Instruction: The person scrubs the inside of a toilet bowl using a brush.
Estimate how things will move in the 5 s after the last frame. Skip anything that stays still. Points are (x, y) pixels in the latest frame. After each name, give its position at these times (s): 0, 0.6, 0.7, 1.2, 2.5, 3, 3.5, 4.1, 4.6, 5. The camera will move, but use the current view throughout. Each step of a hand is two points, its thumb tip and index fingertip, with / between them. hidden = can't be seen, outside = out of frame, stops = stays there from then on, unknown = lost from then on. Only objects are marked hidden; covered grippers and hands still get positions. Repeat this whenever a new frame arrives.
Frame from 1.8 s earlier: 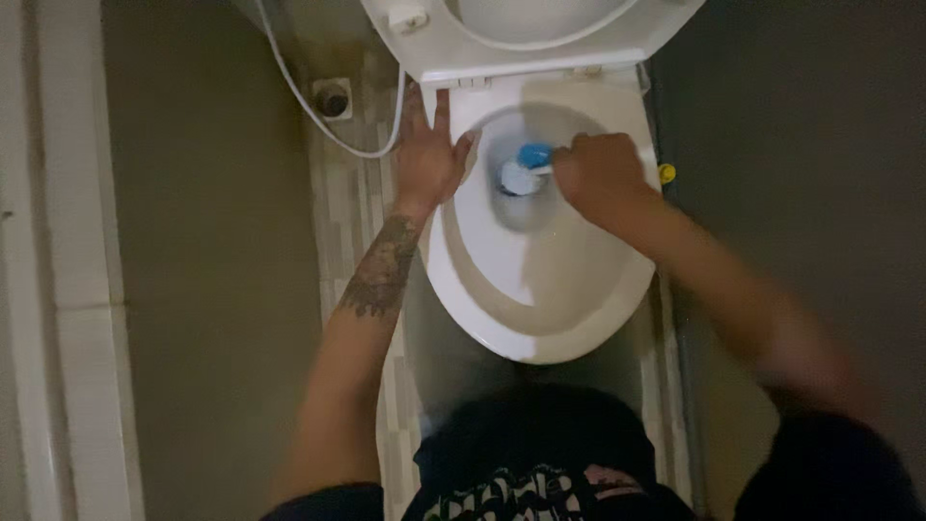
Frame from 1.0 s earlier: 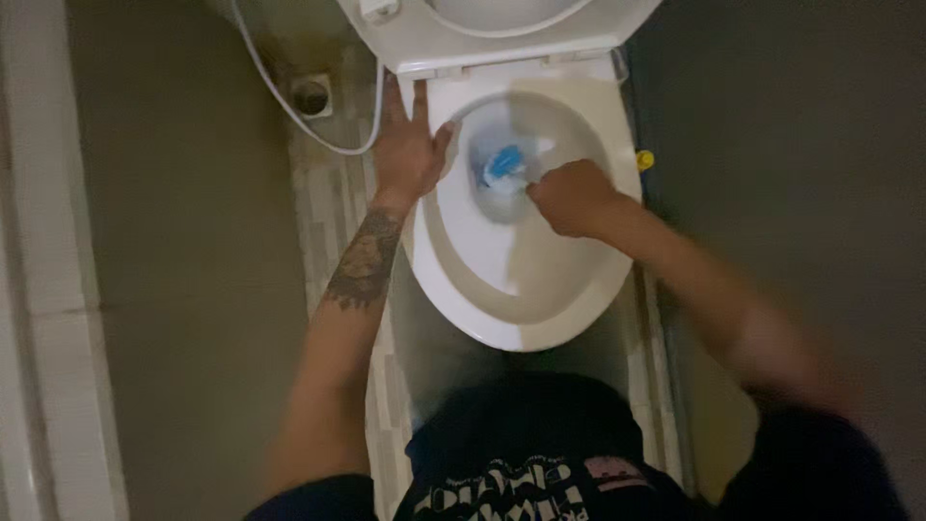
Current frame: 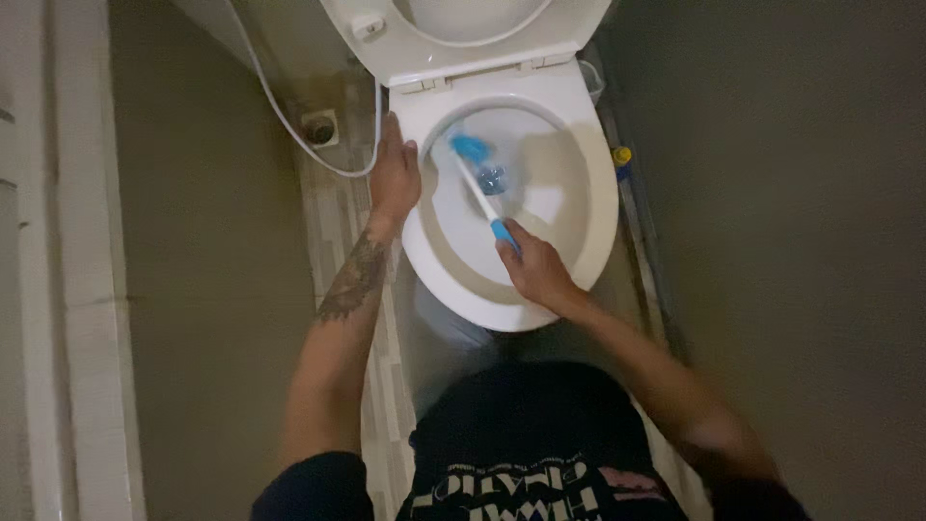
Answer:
blue and white toilet brush: (479, 195) (480, 194) (481, 194) (488, 188) (531, 154) (553, 276) (475, 222) (480, 251) (477, 250) (473, 212)
right hand: (501, 244)/(506, 220) (497, 262)/(503, 232) (490, 240)/(497, 216) (504, 247)/(513, 213) (566, 201)/(552, 173) (629, 277)/(589, 249) (501, 286)/(499, 248) (514, 315)/(508, 277) (515, 315)/(505, 275) (492, 263)/(492, 225)

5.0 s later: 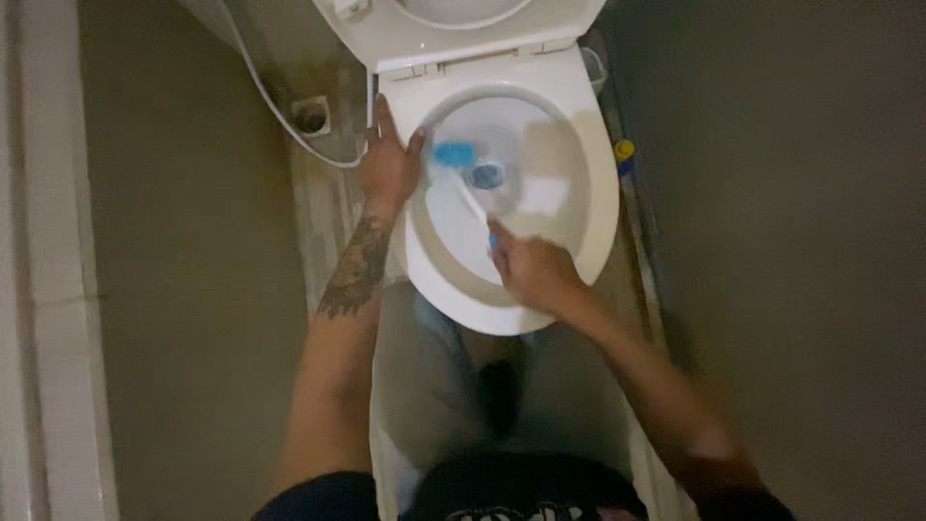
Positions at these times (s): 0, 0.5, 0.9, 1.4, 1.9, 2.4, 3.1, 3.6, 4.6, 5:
blue and white toilet brush: (472, 201) (476, 212) (473, 187) (475, 196) (594, 164) (563, 279) (481, 229) (476, 242) (478, 253) (465, 243)
right hand: (492, 254)/(491, 215) (500, 264)/(498, 229) (490, 260)/(489, 223) (502, 254)/(501, 216) (641, 195)/(635, 181) (641, 291)/(609, 265) (528, 277)/(514, 244) (527, 297)/(509, 259) (521, 313)/(516, 269) (497, 309)/(494, 264)

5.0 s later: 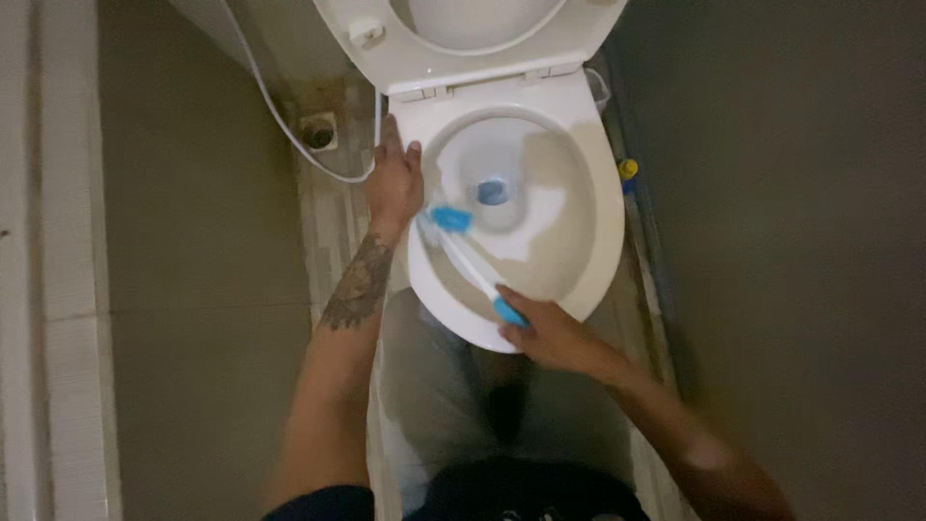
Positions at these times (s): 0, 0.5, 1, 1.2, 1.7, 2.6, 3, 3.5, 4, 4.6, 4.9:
blue and white toilet brush: (470, 262) (467, 253) (474, 240) (540, 313) (510, 195) (520, 202) (493, 187) (502, 183) (479, 186) (490, 221) (487, 177)
right hand: (501, 328)/(498, 282) (502, 313)/(499, 272) (507, 288)/(502, 262) (607, 351)/(582, 322) (531, 247)/(533, 206) (513, 249)/(533, 221) (491, 248)/(503, 213) (489, 221)/(490, 196) (437, 213)/(435, 184) (433, 185)/(450, 164) (433, 183)/(435, 144)

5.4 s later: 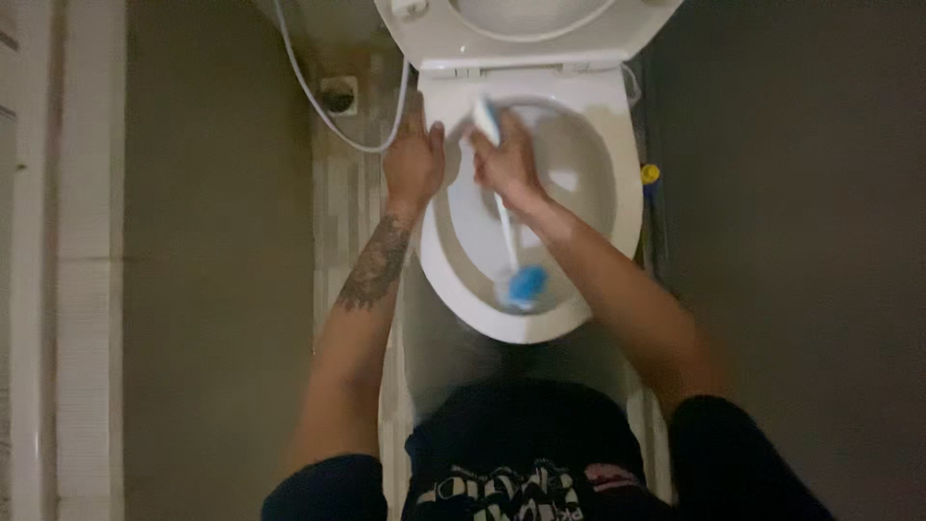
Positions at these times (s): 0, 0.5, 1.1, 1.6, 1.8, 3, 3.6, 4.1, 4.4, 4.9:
blue and white toilet brush: (505, 217) (554, 215) (545, 128) (538, 253) (510, 243) (500, 228) (504, 208) (506, 229) (519, 276) (534, 258)
right hand: (466, 144)/(473, 137) (543, 119)/(549, 127) (623, 74)/(615, 73) (612, 297)/(598, 269) (558, 290)/(558, 269) (535, 271)/(535, 244) (529, 269)/(534, 238) (548, 281)/(549, 241) (567, 329)/(561, 275) (574, 316)/(579, 278)

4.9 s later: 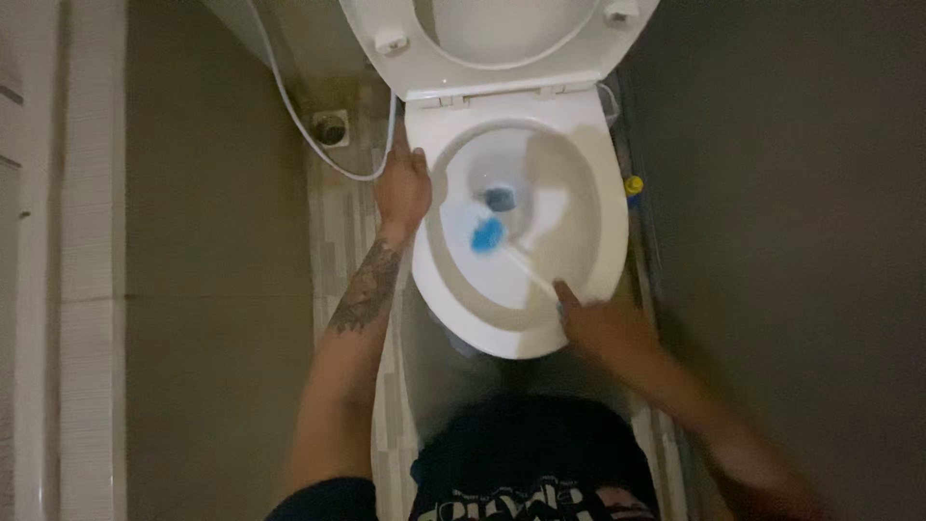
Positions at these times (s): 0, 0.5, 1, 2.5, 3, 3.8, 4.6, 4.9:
blue and white toilet brush: (522, 266) (524, 270) (526, 282) (503, 258) (528, 276) (528, 269) (511, 250) (501, 211)
left hand: (418, 153)/(396, 123) (418, 152)/(396, 121) (418, 148)/(394, 118) (440, 148)/(399, 121) (441, 147)/(395, 118) (434, 146)/(394, 120) stops
right hand: (565, 321)/(568, 283) (569, 342)/(562, 279) (565, 338)/(557, 279) (566, 319)/(553, 273) (587, 337)/(572, 294) (576, 321)/(562, 275) (553, 305)/(553, 266) (533, 267)/(534, 229)

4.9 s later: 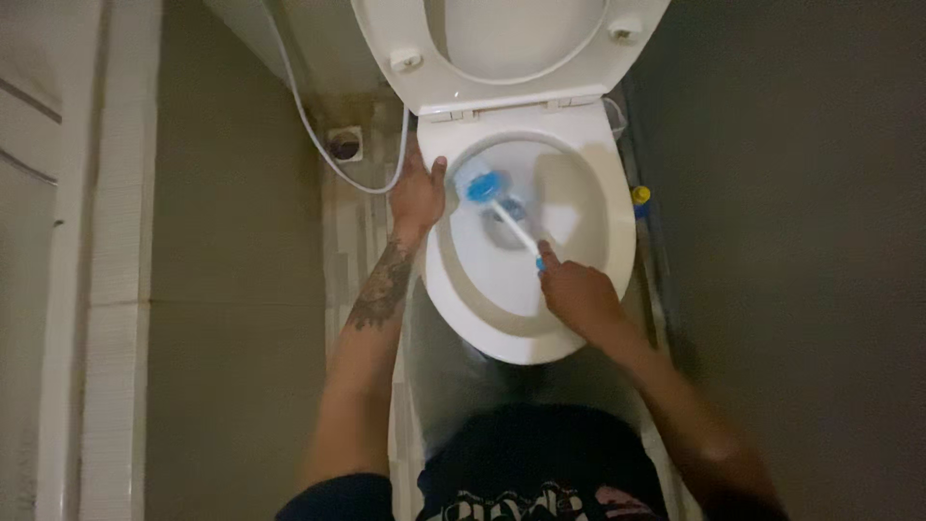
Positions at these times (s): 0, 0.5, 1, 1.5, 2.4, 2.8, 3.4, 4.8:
blue and white toilet brush: (511, 223) (522, 225) (529, 239) (520, 223) (527, 296) (541, 297) (502, 273) (515, 258)
left hand: (442, 157)/(410, 129) (441, 159)/(407, 135) (442, 163)/(413, 141) (443, 163)/(410, 137) (442, 163)/(407, 135) (451, 166)/(403, 134) (457, 165)/(408, 132) (455, 168)/(421, 148)
right hand: (542, 278)/(543, 240) (562, 279)/(558, 241) (567, 298)/(562, 258) (557, 281)/(554, 242) (582, 342)/(561, 298) (601, 329)/(593, 316) (555, 326)/(547, 286) (554, 318)/(552, 280)

